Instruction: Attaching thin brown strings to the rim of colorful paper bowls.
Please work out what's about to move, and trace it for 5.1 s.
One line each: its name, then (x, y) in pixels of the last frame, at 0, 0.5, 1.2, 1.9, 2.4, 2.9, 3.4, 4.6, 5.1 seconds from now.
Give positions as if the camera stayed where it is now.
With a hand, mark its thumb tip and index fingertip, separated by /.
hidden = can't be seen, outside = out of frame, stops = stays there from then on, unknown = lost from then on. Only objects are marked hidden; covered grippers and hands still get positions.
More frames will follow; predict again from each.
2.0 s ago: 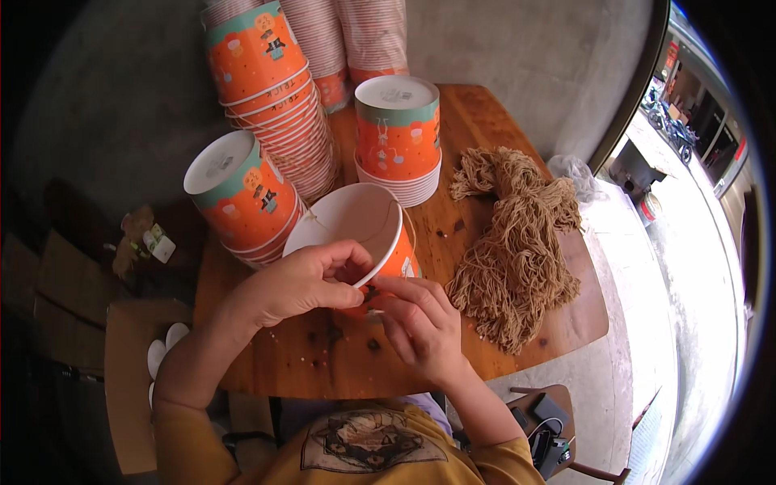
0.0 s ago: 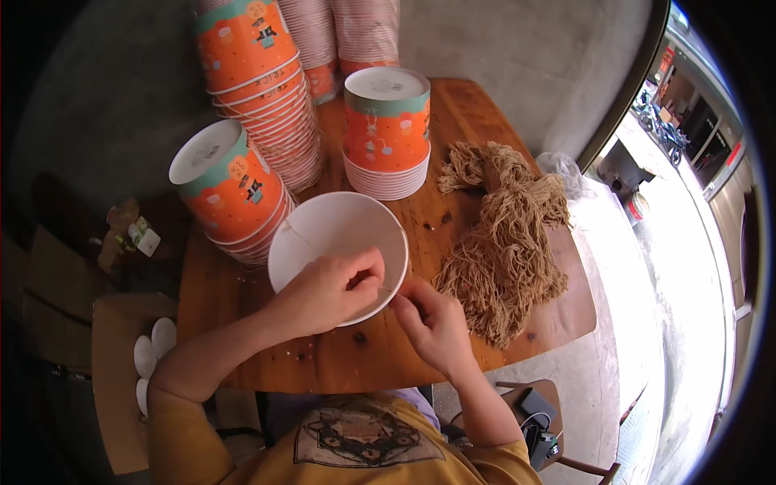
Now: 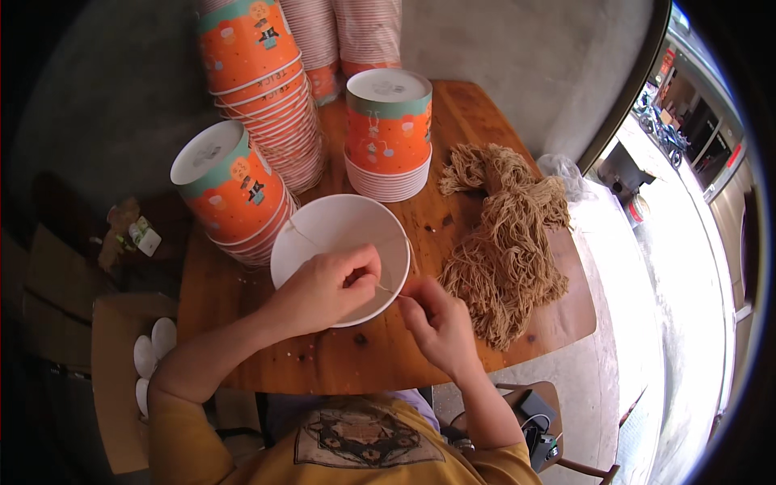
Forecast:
orange paper bowl with white inside: (341, 249) (341, 245) (333, 258) (331, 266) (329, 264) (332, 266) (331, 268) (347, 252) (347, 251)
thin brown string: (388, 290) (388, 261) (388, 248) (404, 275) (402, 293) (393, 297) (395, 290) (403, 288) (403, 291)
left hand: (370, 284)/(365, 282) (381, 273)/(388, 257) (386, 274)/(394, 277) (400, 296)/(405, 301) (402, 283)/(396, 304) (388, 294)/(398, 284) (389, 307)/(391, 283) (387, 304)/(387, 293) (387, 302)/(385, 291)
right hand: (401, 300)/(404, 292) (386, 280)/(386, 273) (402, 271)/(392, 269) (394, 259)/(384, 248) (411, 299)/(421, 288) (399, 313)/(405, 302) (411, 298)/(411, 285) (408, 311)/(409, 306) (402, 314)/(406, 309)

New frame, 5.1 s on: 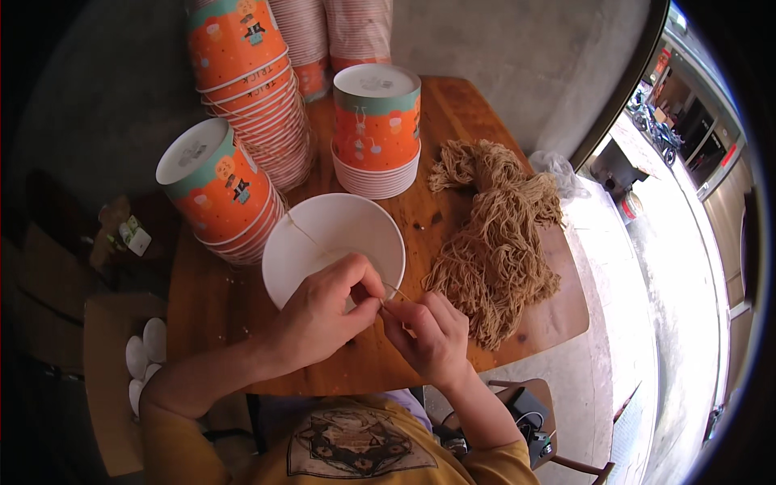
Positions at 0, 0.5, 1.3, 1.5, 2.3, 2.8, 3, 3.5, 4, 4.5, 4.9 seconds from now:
left hand: (374, 301)/(372, 290) (377, 302)/(385, 265) (378, 300)/(385, 256) (378, 298)/(386, 255) (387, 299)/(389, 261) (387, 298)/(391, 266) (385, 299)/(388, 267) (386, 304)/(391, 268) (384, 304)/(388, 271) stops
right hand: (391, 313)/(394, 308) (396, 299)/(399, 302) (397, 297)/(404, 289) (408, 301)/(418, 285) (413, 311)/(405, 298) (412, 304)/(413, 296) (402, 305)/(406, 299) (402, 307)/(410, 296) (403, 305)/(403, 294) (403, 314)/(414, 304) (402, 309)/(410, 300)

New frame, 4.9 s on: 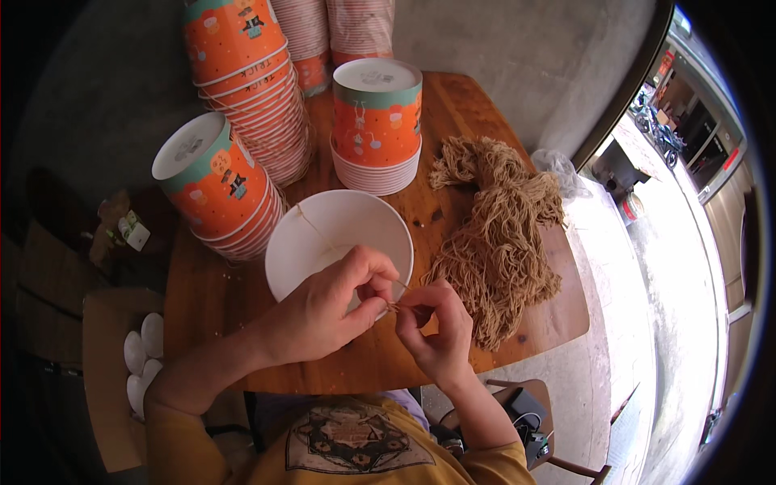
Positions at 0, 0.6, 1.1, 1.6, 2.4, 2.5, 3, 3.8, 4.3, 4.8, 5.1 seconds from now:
orange paper bowl with white inside: (338, 244) (341, 245) (342, 244) (342, 248) (343, 245) (341, 246) (343, 247) (345, 244) (348, 246) (350, 254) (366, 263)
thin brown string: (396, 293) (398, 295) (399, 287) (389, 276) (397, 293) (397, 292) (394, 299) (392, 297) (397, 298) (391, 282) (361, 301)
left hand: (379, 308)/(388, 275) (383, 311)/(396, 276) (371, 299)/(381, 289) (368, 306)/(378, 298) (369, 301)/(380, 288) (370, 307)/(382, 290) (375, 313)/(381, 289) (369, 301)/(376, 286) (374, 309)/(381, 302) (364, 330)/(359, 302) (324, 326)/(320, 318)
right hand: (400, 309)/(409, 301) (397, 309)/(404, 303) (403, 311)/(404, 304) (402, 315)/(404, 310) (391, 319)/(400, 312) (394, 319)/(401, 312) (376, 323)/(391, 302) (392, 320)/(402, 309) (402, 321)/(410, 317) (431, 319)/(425, 304) (385, 285)/(384, 277)

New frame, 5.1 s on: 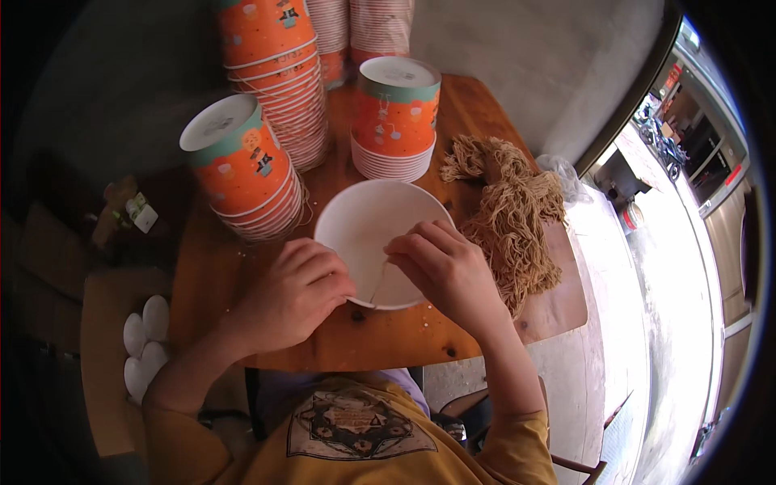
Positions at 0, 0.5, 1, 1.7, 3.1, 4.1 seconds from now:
orange paper bowl with white inside: (382, 244) (377, 237) (371, 244) (288, 278) (231, 156) (231, 156)
orange paper bowl with white inside: (396, 105) (396, 105) (396, 105) (396, 105) (389, 103) (358, 198)
thin brown string: (381, 274) (367, 262) (377, 245) hidden hidden hidden
left hand: (344, 298)/(342, 289) (359, 271)/(353, 268) (353, 304)/(351, 292) (230, 266)/(238, 258) (390, 190)/(395, 149) (361, 264)/(379, 251)
right hand: (404, 259)/(404, 252) (380, 257)/(383, 251) (393, 235)/(399, 233) (357, 299)/(362, 285) (399, 85)/(402, 73) (497, 222)/(492, 213)

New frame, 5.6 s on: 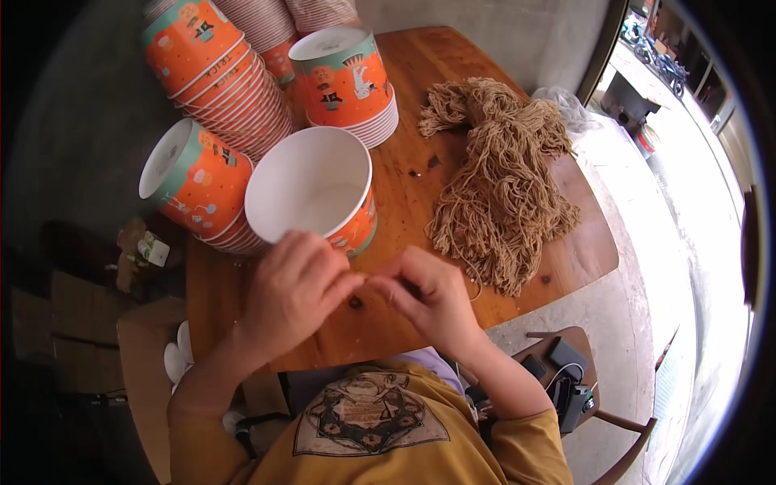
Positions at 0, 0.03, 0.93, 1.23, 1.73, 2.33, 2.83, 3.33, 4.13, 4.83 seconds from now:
orange paper bowl with white inside: (313, 192) (313, 192) (314, 186) (314, 184) (307, 198) (292, 200) (301, 194) (292, 197) (291, 200) (307, 192)
thin brown string: (366, 276) (368, 266) (363, 209) (363, 208) (366, 204) (344, 191) (348, 199) (350, 204) (363, 210) (372, 197)
left hand: (346, 276)/(336, 268) (346, 264)/(337, 251) (340, 226)/(350, 196) (338, 211)/(350, 195) (356, 203)/(355, 207) (330, 185)/(325, 179) (333, 205)/(342, 185) (339, 207)/(343, 198) (348, 199)/(355, 195) (371, 213)/(373, 222)
right hand: (373, 287)/(378, 282) (379, 275)/(388, 274) (369, 217)/(371, 215) (368, 215)/(372, 212) (372, 207)/(381, 210) (356, 199)/(362, 189) (354, 195)/(360, 200) (353, 200)/(356, 200) (357, 219)/(374, 209) (367, 182)/(368, 170)

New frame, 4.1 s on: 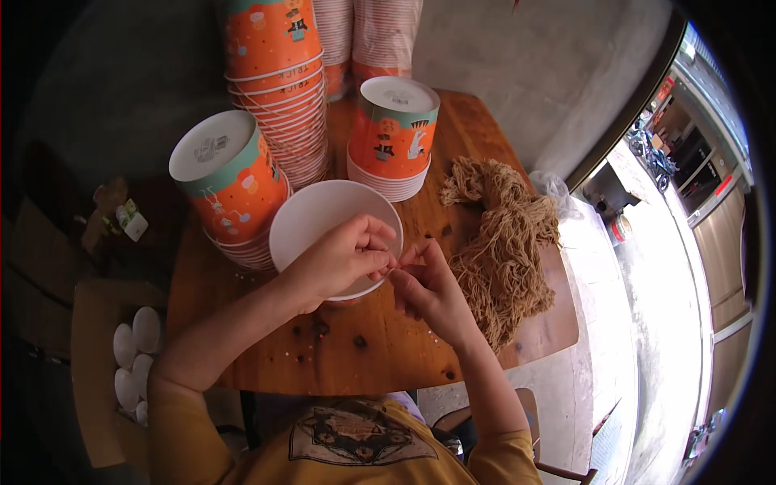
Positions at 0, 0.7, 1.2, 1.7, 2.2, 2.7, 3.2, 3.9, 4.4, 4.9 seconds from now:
orange paper bowl with white inside: (336, 239) (353, 237) (361, 233) (364, 233) (367, 234) (367, 235) (373, 238) stops
thin brown string: (398, 266) (408, 256) (414, 274) (419, 270) (402, 283) (415, 277) (416, 285) (418, 285) (411, 276) (413, 284)
left hand: (388, 253)/(392, 249) (406, 270)/(403, 277) (413, 263)/(410, 270) (414, 267)/(412, 273) (413, 266)/(415, 265) (410, 275)/(423, 257) (401, 278)/(415, 259) (408, 283)/(412, 275) (396, 277)/(400, 258) (403, 285)/(410, 276)
right hand: (393, 272)/(406, 266) (407, 242)/(410, 232) (409, 288)/(416, 279) (419, 283)/(431, 270) (414, 293)/(413, 281) (418, 287)/(425, 278) (415, 288)/(423, 286) (412, 294)/(422, 286) stops

